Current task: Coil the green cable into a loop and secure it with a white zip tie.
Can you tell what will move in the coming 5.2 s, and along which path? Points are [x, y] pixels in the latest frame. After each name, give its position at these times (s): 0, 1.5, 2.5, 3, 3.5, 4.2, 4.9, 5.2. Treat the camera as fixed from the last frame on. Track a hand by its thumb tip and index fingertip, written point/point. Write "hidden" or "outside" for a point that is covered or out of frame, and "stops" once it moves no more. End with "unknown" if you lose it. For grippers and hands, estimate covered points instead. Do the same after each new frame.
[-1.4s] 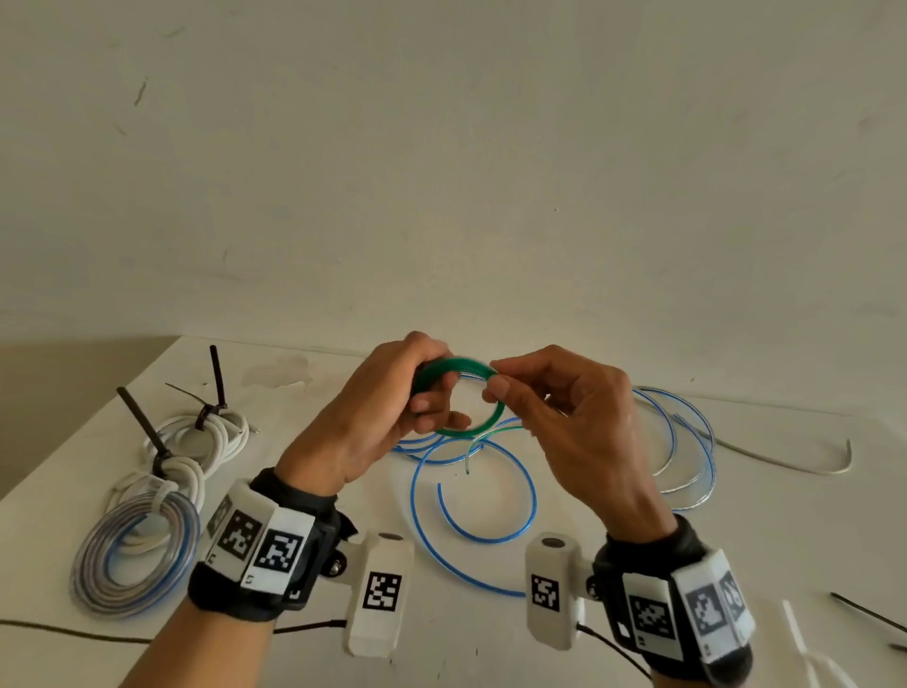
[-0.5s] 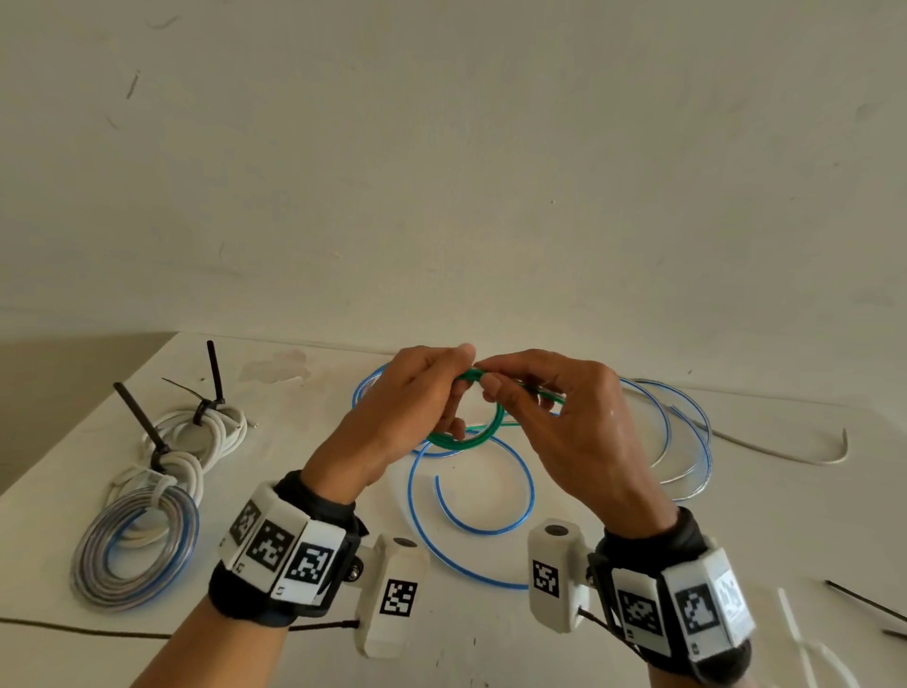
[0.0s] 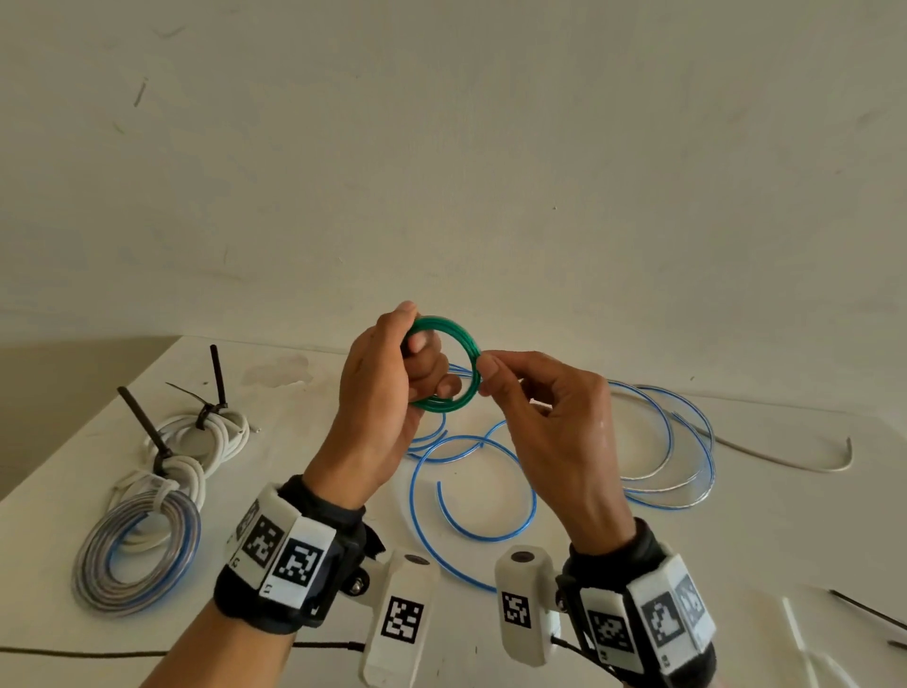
green cable: [445, 363] [455, 426] [452, 427] [456, 365] [470, 410] [463, 362] [460, 358] [458, 391]
left hand: [412, 309]/[413, 349] [470, 358]/[441, 403] [466, 356]/[437, 413] [444, 307]/[433, 355] [474, 356]/[471, 394] [435, 308]/[449, 350] [432, 300]/[438, 347] [451, 321]/[447, 379]
right hand: [488, 361]/[478, 366] [483, 398]/[475, 413] [477, 408]/[472, 428] [496, 355]/[467, 365] [505, 379]/[482, 389] [505, 356]/[506, 365] [502, 355]/[505, 362] [496, 373]/[500, 375]

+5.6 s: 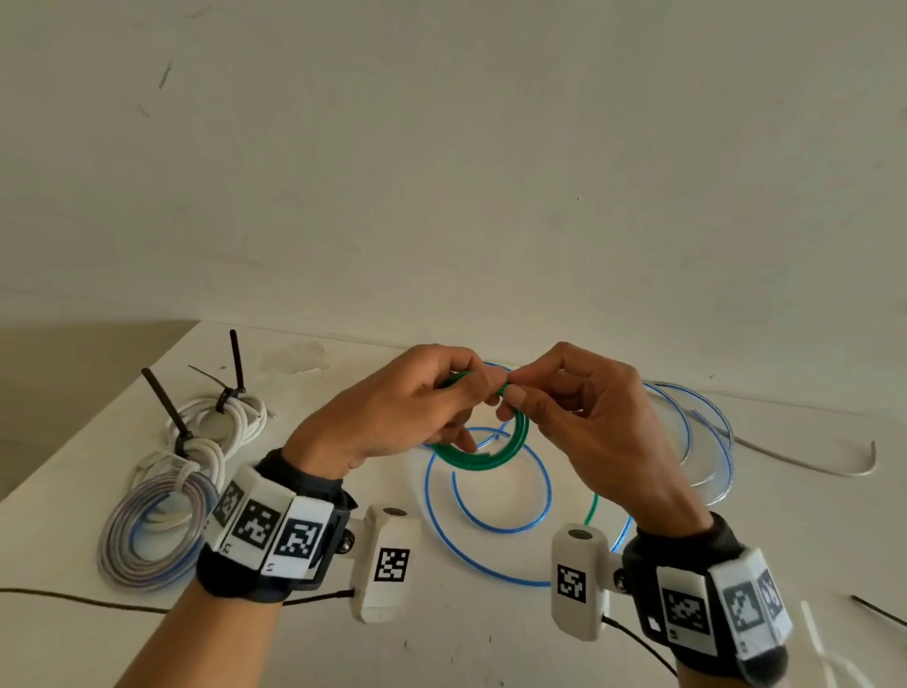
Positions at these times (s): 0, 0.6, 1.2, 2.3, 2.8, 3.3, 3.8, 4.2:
green cable: [480, 426] [495, 345] [481, 365] [500, 396] [493, 402] [500, 378] [496, 372] [493, 366]
left hand: [503, 372]/[495, 410] [462, 292]/[481, 332] [479, 317]/[480, 361] [497, 381]/[501, 365] [493, 378]/[495, 361] [490, 351]/[493, 333] [482, 348]/[488, 333] [472, 344]/[478, 328]
right hand: [512, 389]/[512, 391] [534, 350]/[530, 325] [543, 345]/[534, 325] [532, 374]/[525, 354] [534, 367]/[537, 369] [541, 355]/[540, 334] [555, 351]/[543, 343] [533, 361]/[540, 341]

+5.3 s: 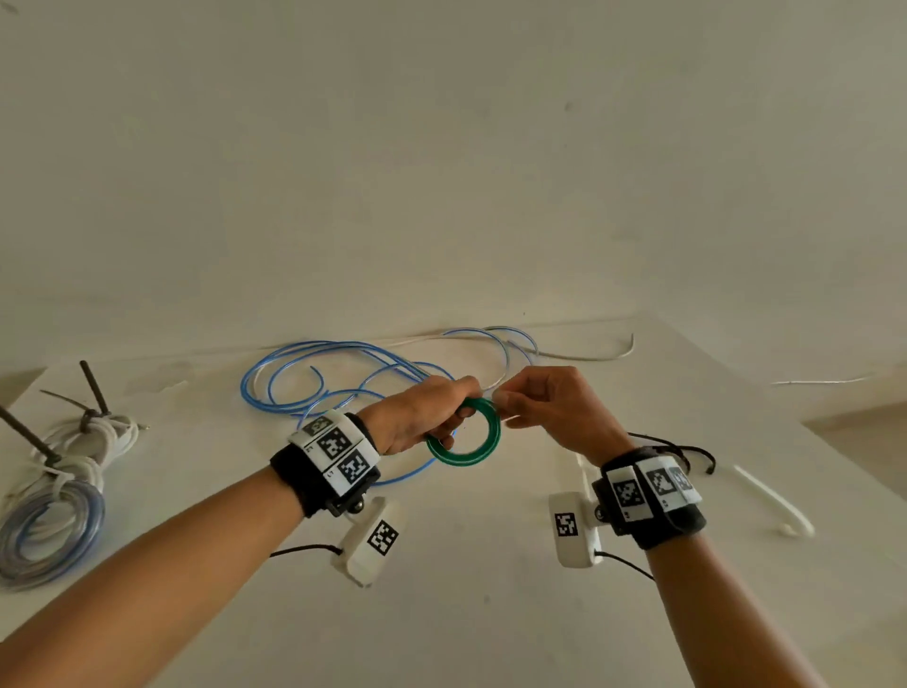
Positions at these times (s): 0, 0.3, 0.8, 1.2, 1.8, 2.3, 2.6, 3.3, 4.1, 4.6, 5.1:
green cable: [465, 431] [515, 458] [484, 445] [395, 397] [308, 369] [301, 356] [298, 354] [294, 351] [320, 362] [362, 389] [363, 393]
white zip tie: [582, 475] [582, 475] [562, 426] [419, 348] [325, 341] [306, 346] [320, 339] [321, 339] [340, 346] [386, 353] [394, 344]
left hand: [480, 390]/[466, 411] [526, 417]/[515, 434] [494, 403]/[480, 421] [396, 362]/[387, 383] [303, 348]/[311, 357] [299, 334]/[302, 333] [310, 329]/[315, 329] [314, 329]/[317, 326] [336, 341]/[342, 342] [368, 363]/[376, 366] [383, 366]/[380, 373]
right hand: [500, 397]/[500, 402] [594, 436]/[609, 447] [566, 382]/[570, 392] [435, 318]/[432, 330] [339, 333]/[336, 338] [322, 341]/[313, 345] [330, 340]/[327, 359] [331, 337]/[332, 341] [351, 331]/[344, 338] [405, 313]/[402, 322] [411, 309]/[407, 315]

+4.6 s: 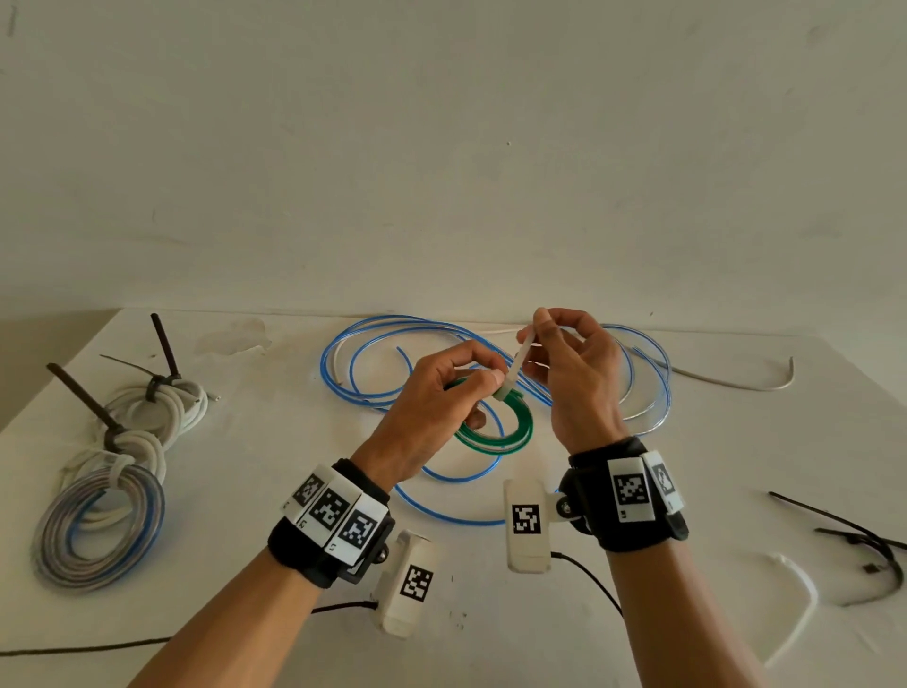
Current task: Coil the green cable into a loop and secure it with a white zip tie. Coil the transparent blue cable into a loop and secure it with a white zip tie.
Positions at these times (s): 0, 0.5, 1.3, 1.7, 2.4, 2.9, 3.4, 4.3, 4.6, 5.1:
green cable: [496, 421] [497, 427] [439, 377] [393, 385] [122, 521] [72, 579] [102, 562] stops
white zip tie: [516, 363] [528, 353] [444, 330] [406, 327] [155, 441] [98, 493] [99, 498] [103, 506] stops
transparent blue cable: [468, 397] [468, 397] [468, 397] [468, 397] [468, 397] [468, 397] [468, 397] [492, 420] [504, 391] [469, 395]
left hand: [492, 374]/[505, 381] [512, 380]/[509, 392] [427, 330]/[436, 340] [349, 378]/[364, 360] [135, 483]/[168, 496] [69, 545]/[46, 533] [150, 429]/[158, 401] [414, 369]/[422, 368] [450, 324]/[461, 329] [443, 334]/[451, 333]
right hand: [545, 310]/[538, 322] [556, 306]/[547, 314] [459, 369]/[448, 371] [424, 369]/[407, 375] [190, 474]/[209, 473] [133, 540]/[148, 540] [318, 448]/[344, 445] [447, 379]/[451, 376] [449, 356]/[450, 350] [476, 332]/[471, 332]

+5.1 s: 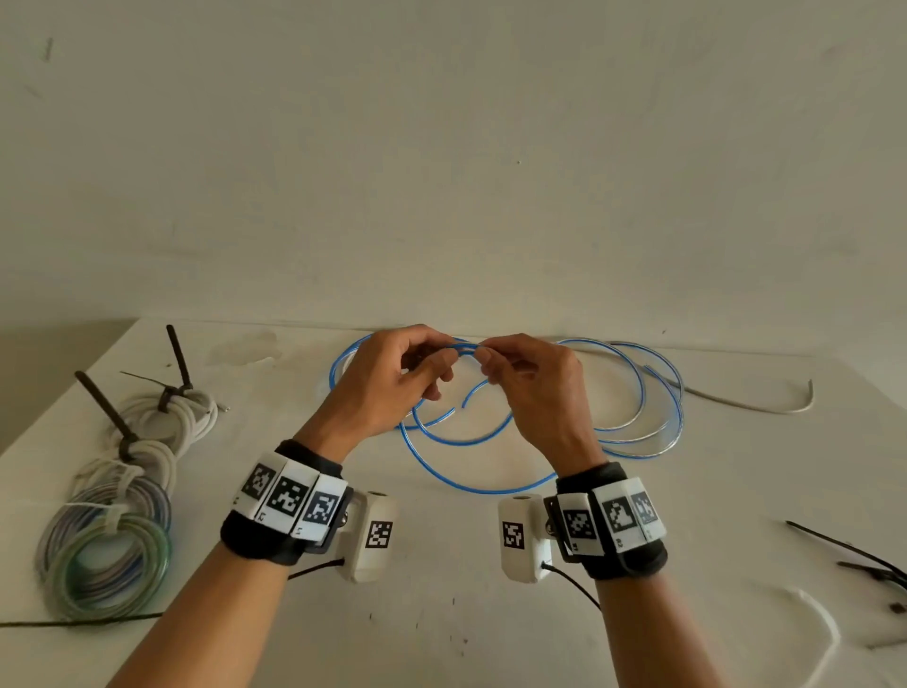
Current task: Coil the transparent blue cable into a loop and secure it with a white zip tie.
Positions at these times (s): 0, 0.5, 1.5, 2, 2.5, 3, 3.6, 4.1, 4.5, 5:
transparent blue cable: [473, 414] [473, 401] [452, 345] [440, 387] [453, 389] [461, 364] [434, 386] [415, 350] [441, 334] [449, 358]
left hand: [450, 350]/[458, 349] [424, 345]/[433, 342] [438, 312]/[461, 322] [449, 335]/[452, 300] [471, 333]/[445, 361] [454, 347]/[450, 361] [458, 347]/[453, 359] [418, 319]/[424, 329] [428, 335]/[443, 326] [440, 360]/[447, 349]
right hand: [483, 349]/[478, 349] [498, 336]/[496, 348] [417, 367]/[430, 360] [466, 375]/[462, 390] [468, 360]/[473, 351] [539, 298]/[531, 310] [466, 341]/[452, 333] [475, 333]/[465, 308] [489, 322]/[491, 312] [496, 321]/[487, 317]

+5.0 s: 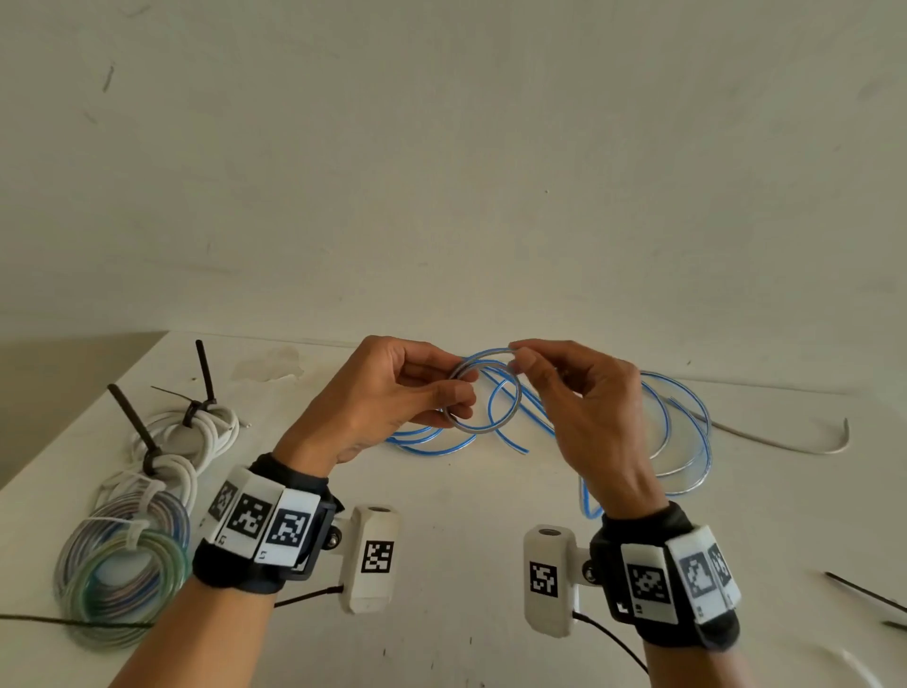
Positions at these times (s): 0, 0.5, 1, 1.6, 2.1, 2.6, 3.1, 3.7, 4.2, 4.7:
transparent blue cable: [483, 393] [459, 363] [462, 425] [458, 391] [461, 355] [482, 411] [471, 352] [469, 401] [472, 343] [486, 407]
left hand: [467, 389]/[473, 377] [438, 344]/[445, 340] [480, 344]/[477, 392] [463, 323]/[439, 379] [433, 307]/[438, 343] [495, 359]/[495, 401] [443, 300]/[451, 345] [471, 325]/[460, 387] [427, 283]/[414, 342] [480, 395]/[484, 385]
right hand: [526, 352]/[516, 347] [508, 358]/[502, 361] [475, 393]/[468, 386] [499, 364]/[496, 363] [487, 357]/[495, 348] [506, 377]/[497, 373] [497, 356]/[500, 324] [495, 378]/[489, 359] [496, 364]/[518, 359] [512, 400]/[525, 392]

